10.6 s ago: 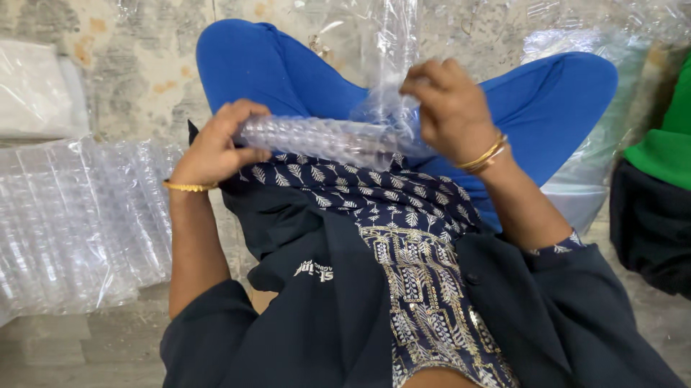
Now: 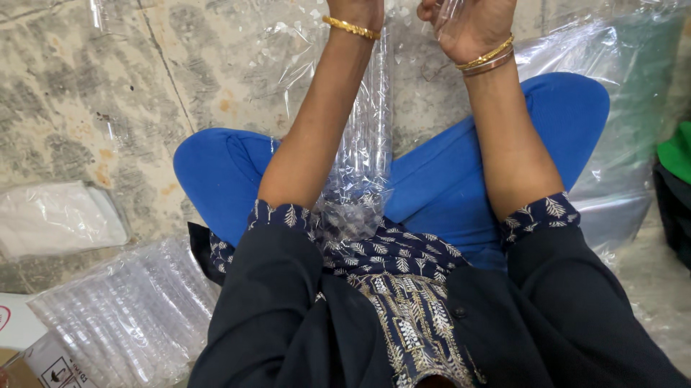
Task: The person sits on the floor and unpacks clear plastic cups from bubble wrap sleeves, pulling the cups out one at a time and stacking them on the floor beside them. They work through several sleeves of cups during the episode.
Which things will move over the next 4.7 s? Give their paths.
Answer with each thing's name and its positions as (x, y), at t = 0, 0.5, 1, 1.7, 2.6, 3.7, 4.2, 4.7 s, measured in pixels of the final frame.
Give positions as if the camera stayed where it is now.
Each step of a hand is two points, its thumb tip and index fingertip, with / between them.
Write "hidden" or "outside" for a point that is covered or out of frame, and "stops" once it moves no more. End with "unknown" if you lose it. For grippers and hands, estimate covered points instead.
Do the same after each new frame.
clear plastic bag of cups: (360, 135) (360, 135) (360, 135) (360, 135) (298, 124) (316, 115) (314, 104) (334, 120)
row of clear plastic cups: hidden (433, 15) (383, 10) (321, 80) (277, 113) hidden hidden hidden

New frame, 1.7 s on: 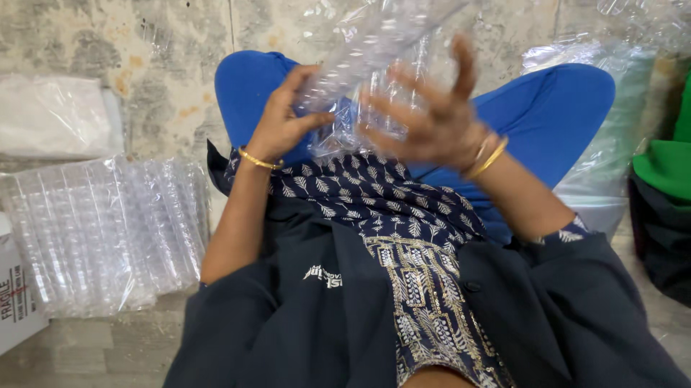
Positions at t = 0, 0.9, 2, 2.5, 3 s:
clear plastic bag of cups: (383, 92) (337, 85) (347, 92) (355, 71) (369, 91)
row of clear plastic cups: (365, 54) (312, 82) hidden hidden hidden
left hand: (331, 119)/(324, 73) (307, 116)/(289, 101) (297, 92)/(304, 98) (296, 64)/(307, 66) (314, 78)/(323, 77)
right hand: (378, 124)/(357, 121) (305, 167)/(258, 141) (402, 206)/(408, 192) (514, 78)/(515, 77) (445, 149)/(452, 107)

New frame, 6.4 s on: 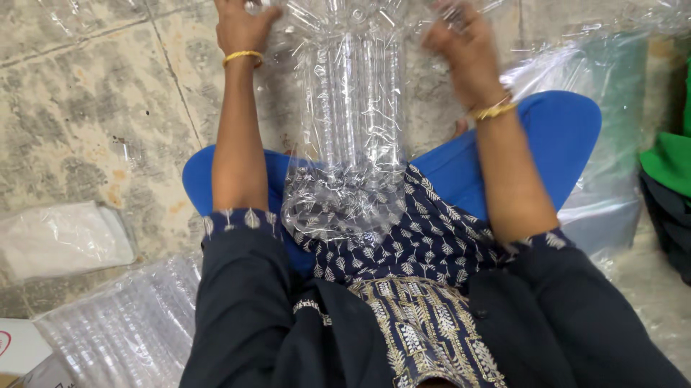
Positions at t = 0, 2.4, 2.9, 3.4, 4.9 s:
clear plastic bag of cups: (348, 129) (348, 129) (348, 129) (348, 129) (323, 138)
row of clear plastic cups: (451, 15) (432, 45) (411, 46) (408, 72) (285, 182)
right hand: (437, 31)/(441, 10) (469, 21)/(418, 19) (444, 19)/(399, 26) (427, 34)/(383, 73) (320, 194)/(266, 173)

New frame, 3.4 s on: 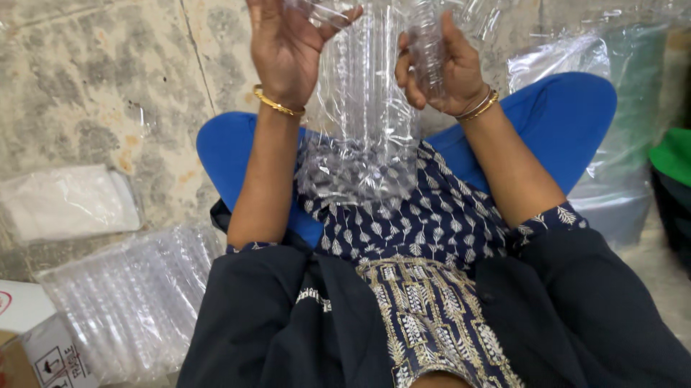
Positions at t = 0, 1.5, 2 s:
clear plastic bag of cups: (362, 102) (342, 104) (310, 134)
row of clear plastic cups: (428, 52) (297, 157) (275, 128)
left hand: (272, 3)/outside (290, 207)/(269, 181) (278, 153)/(253, 150)
right hand: (449, 13)/(402, 51) (333, 167)/(283, 139) (280, 242)/(232, 219)

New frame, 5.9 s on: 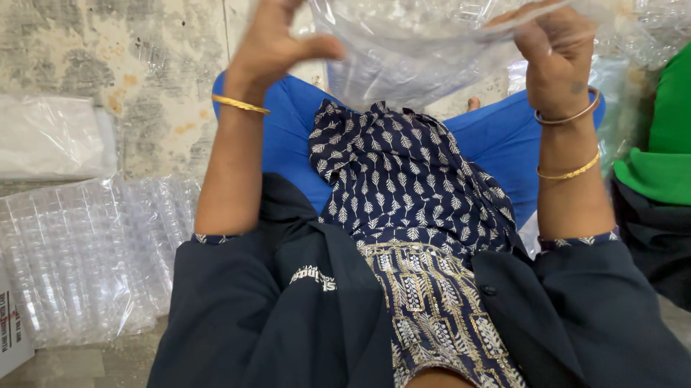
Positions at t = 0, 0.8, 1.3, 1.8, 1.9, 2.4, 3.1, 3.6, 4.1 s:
clear plastic bag of cups: (421, 52) (402, 84) (395, 57) (50, 259) (41, 292) (71, 270) (55, 262) stops
left hand: (352, 25)/(350, 7) (359, 30)/outside (395, 43)/(407, 5) outside outside (18, 314)/(36, 275) outside (191, 38)/(130, 29) unknown
right hand: (516, 28)/(498, 34) (444, 67)/(443, 64) (460, 47)/(464, 53) (502, 5)/(500, 23) outside/(499, 16) outside/(501, 12) outside (465, 54)/(518, 5) unknown

